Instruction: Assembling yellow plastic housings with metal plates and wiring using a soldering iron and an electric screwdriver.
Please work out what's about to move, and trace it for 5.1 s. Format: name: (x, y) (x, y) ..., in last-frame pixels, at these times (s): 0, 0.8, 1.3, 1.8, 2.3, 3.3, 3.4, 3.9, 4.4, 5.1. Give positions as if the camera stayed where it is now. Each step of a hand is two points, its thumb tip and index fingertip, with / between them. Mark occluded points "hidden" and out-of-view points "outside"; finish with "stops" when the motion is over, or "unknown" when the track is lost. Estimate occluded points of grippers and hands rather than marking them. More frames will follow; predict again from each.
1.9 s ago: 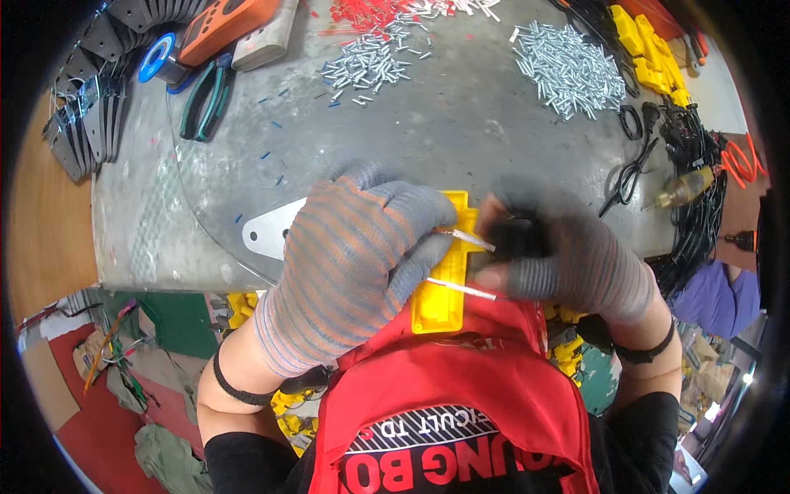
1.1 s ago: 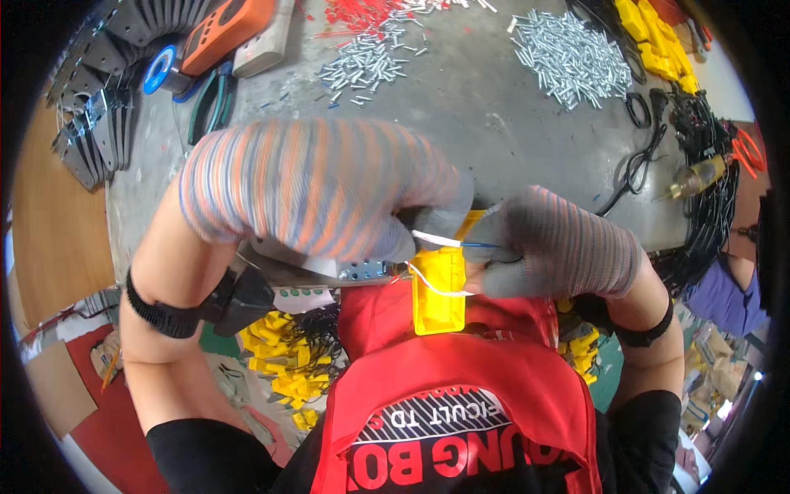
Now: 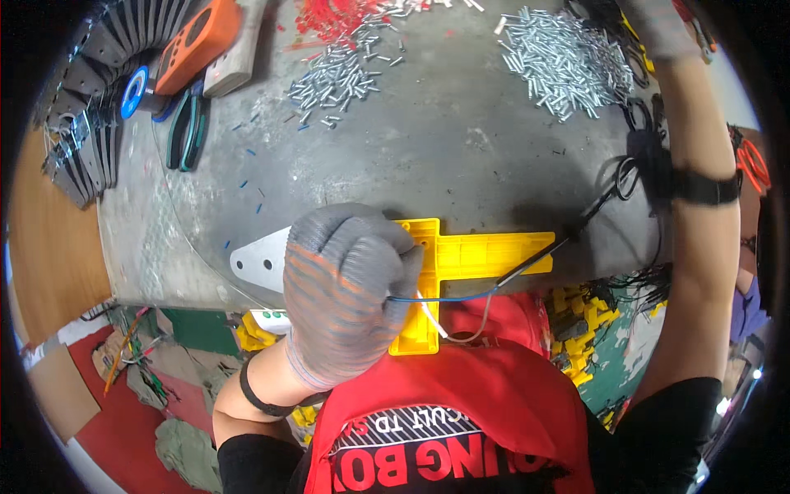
yellow housing half with wiring: (447, 259) (447, 259) (447, 259) (447, 259) (447, 259) (432, 240) (431, 236) (416, 208) (441, 207) (432, 221)
black power cord: (621, 180) (621, 180) (621, 180) (621, 180) (621, 180) (621, 180) (621, 180) (644, 180) (656, 167) (637, 182)
left hand: (404, 253)/(392, 274) (398, 267)/(397, 248) (404, 272)/(401, 249) (266, 328)/(208, 177) (412, 91)/outside (433, 343)/(445, 287) (433, 337)/(440, 282) (436, 297)/(413, 235) (399, 270)/(441, 210) (395, 272)/(434, 219)
right hand: outside (650, 261)/(559, 268) (497, 289)/(506, 223) (320, 382)/(277, 322) (496, 171)/(569, 178) (468, 270)/(443, 243) (486, 260)/(454, 236) (575, 252)/(583, 222) (558, 205)/(549, 182) (656, 24)/(663, 15)

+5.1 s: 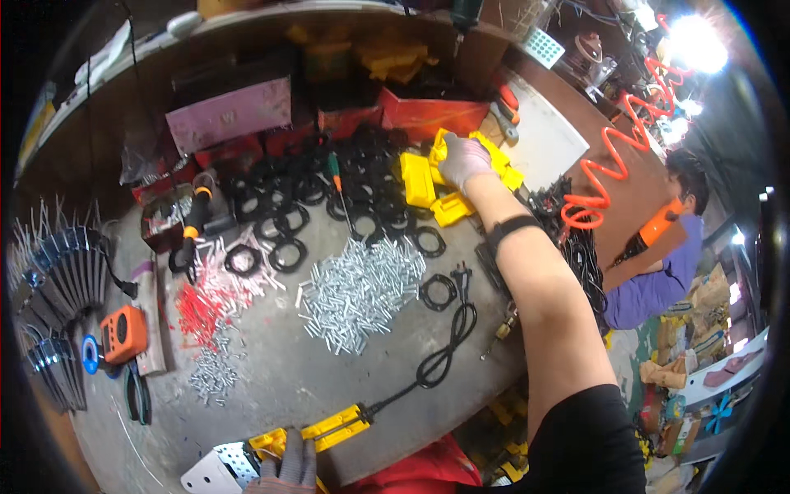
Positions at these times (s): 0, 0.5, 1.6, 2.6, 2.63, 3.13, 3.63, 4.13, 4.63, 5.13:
yellow housing half with wiring: (315, 435) (309, 433) (282, 438) hidden hidden hidden hidden hidden hidden hidden
yellow housing cover: (447, 151) (460, 182) (325, 449) (305, 432) (305, 431) (291, 439) (305, 433) (299, 434) stops
small bunch of short silver screws: hidden hidden hidden (235, 350) (235, 346) (264, 361) (300, 376) (341, 390) hidden hidden
left hand: (296, 475)/(305, 439) (292, 478)/(301, 438) outside/(290, 470) (326, 483)/(327, 468) (327, 483)/(328, 468) (341, 492)/(334, 474) (336, 492)/(335, 475) outside/(324, 476) outside/(322, 477) outside/(323, 471)
right hand: (448, 158)/(454, 139) (501, 219)/(507, 197) (316, 442)/(299, 419) (242, 361)/(236, 348) (239, 357)/(239, 345) (298, 431)/(285, 425) (292, 412)/(290, 404) (336, 409)/(341, 398) (360, 436)/(354, 424) (375, 458)/(368, 453)

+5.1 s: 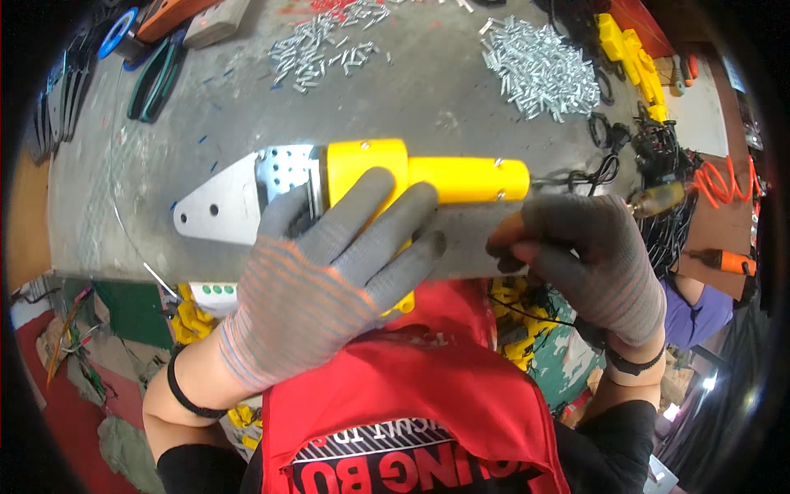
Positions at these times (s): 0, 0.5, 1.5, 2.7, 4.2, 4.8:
metal heating plate with perforated bracket: (244, 198) (244, 196) (242, 175) (252, 198) stops
yellow housing cover: (397, 175) (409, 173) (416, 165) (379, 196) (355, 177) (346, 172)
powered screwdriver with orange coiled hose: (658, 198) (658, 198) (658, 198) (629, 221) (682, 226) (673, 209)
left hand: (381, 298)/(409, 252) (381, 281)/(429, 237) (354, 316)/(415, 214) (498, 204)/(491, 170) (476, 202)/(481, 170) (477, 220)/(477, 182)
right hand: (518, 255)/(510, 244) (457, 328)/(458, 311) (359, 330)/(369, 320) (655, 208)/(658, 205) (718, 272)/(677, 110) (718, 262)/(664, 92)

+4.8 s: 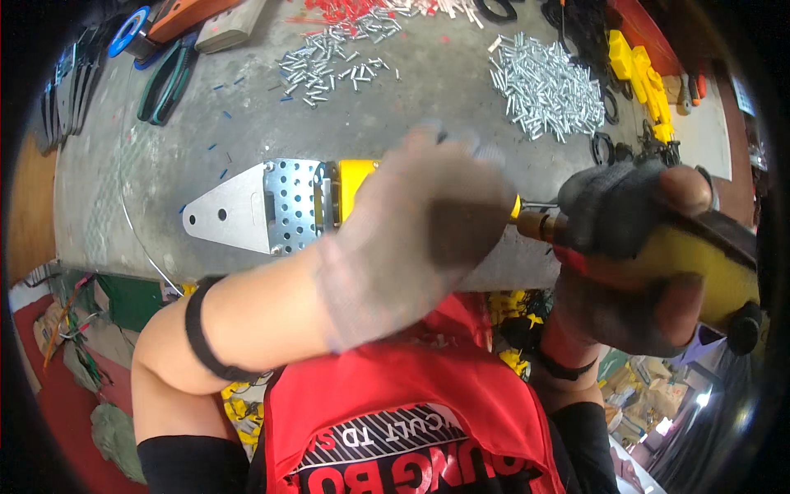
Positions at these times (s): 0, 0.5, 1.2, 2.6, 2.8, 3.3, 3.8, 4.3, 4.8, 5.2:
metal heating plate with perforated bracket: (257, 207) (265, 210) (263, 177) (246, 181) (270, 163) (527, 281) (475, 268) (482, 269) (489, 270) (469, 240)
black power cord: (541, 204) (541, 204) (541, 204) (541, 204) (631, 198) hidden hidden hidden hidden hidden
yellow housing cover: (358, 185) (419, 198) (406, 154) (475, 169) (461, 214) (509, 304) (380, 256) (371, 258) (364, 227) (378, 212)
powered screwdriver with orange coiled hose: (660, 253) (665, 208) (571, 367) (646, 247) (631, 237) (643, 239) stops
small bunch of long silver screws: hidden hidden hidden hidden hidden hidden (556, 171) (538, 210) (513, 257) (500, 245)
left hand: (478, 241)/(481, 204) (397, 303)/(426, 280) (395, 242)/(424, 213) (445, 245)/(460, 175) (493, 197)/(507, 144) (347, 428)/(256, 367) (293, 326)/(299, 299) (312, 374)/(314, 353) (457, 322)/(489, 223) (434, 292)/(473, 183)

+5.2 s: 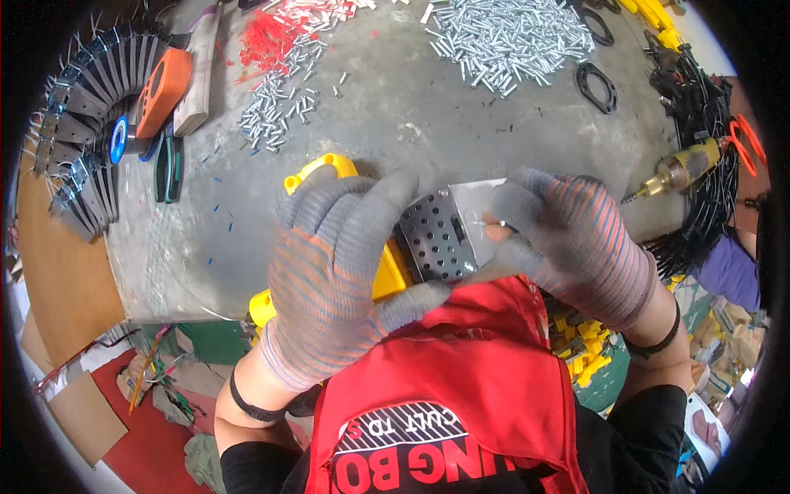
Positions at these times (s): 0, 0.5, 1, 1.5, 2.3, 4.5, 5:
metal heating plate with perforated bracket: (459, 228) (448, 234) (428, 259) (455, 231) (475, 214) (468, 230) (464, 235)
yellow housing cover: (333, 235) (334, 235) (332, 239) (331, 238) (322, 230) (321, 223) (328, 216)
powered screwdriver with orange coiled hose: (681, 168) (681, 168) (681, 168) (681, 168) (681, 168) (573, 178) (565, 178)
small bunch of long silver screws: (500, 224) (463, 227) (474, 219) (485, 211) (423, 276) hidden hidden
left hand: (426, 292)/(411, 177) (442, 308)/(413, 181) (441, 306)/(406, 169) (445, 314)/(411, 164) (422, 302)/(433, 188) (421, 263)/(420, 212) (419, 269)/(426, 211)
right hand: (514, 244)/(509, 219) (486, 246)/(470, 207) (440, 249)/(444, 230) (489, 236)/(499, 210) (453, 295)/(440, 271) (615, 150)/(585, 120) (617, 150)/(569, 116)

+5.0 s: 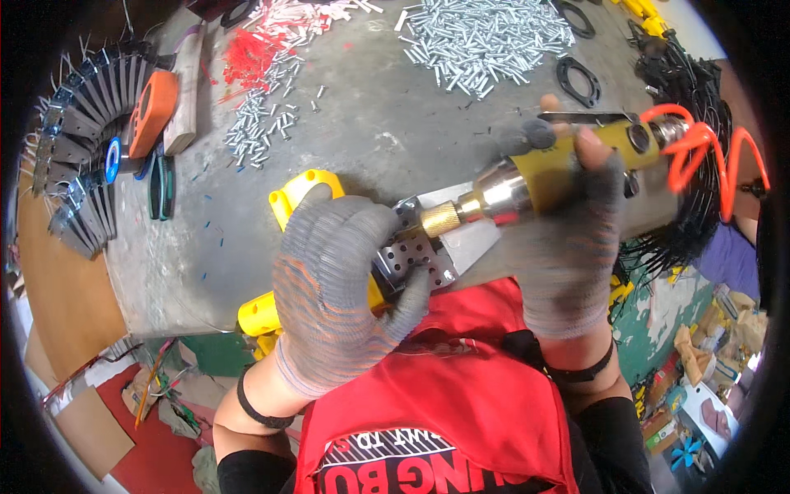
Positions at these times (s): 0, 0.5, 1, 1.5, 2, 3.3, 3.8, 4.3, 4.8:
yellow housing half with wiring: hidden hidden hidden hidden hidden (360, 290) (362, 288) (361, 294) (368, 306)
metal heating plate with perforated bracket: (444, 241) (449, 225) (450, 223) (448, 221) (450, 231) (434, 243) (433, 221) (430, 223) (415, 222)
yellow housing cover: (309, 228) (312, 232) (314, 229) (313, 227) (335, 259) hidden hidden hidden hidden
powered screwdriver with orange coiled hose: (549, 175) (560, 220) (560, 232) (550, 230) (607, 200) (473, 177) (518, 209) (493, 201) (653, 146)
left hand: (403, 276)/(402, 219) (423, 281)/(431, 248) (433, 294)/(436, 257) (436, 290)/(429, 242) (335, 327)/(293, 285) (324, 326)/(306, 272) (327, 323)/(304, 266) (331, 327)/(305, 274) (338, 363)/(361, 329)
right hand: (597, 143)/(546, 113) (626, 164)/(577, 130) (620, 176)/(580, 144) (613, 182)/(570, 151) (684, 166)/(626, 103) (559, 121)/(522, 111) (592, 152)/(547, 124) (567, 132)/(525, 125) (671, 164)/(674, 133)

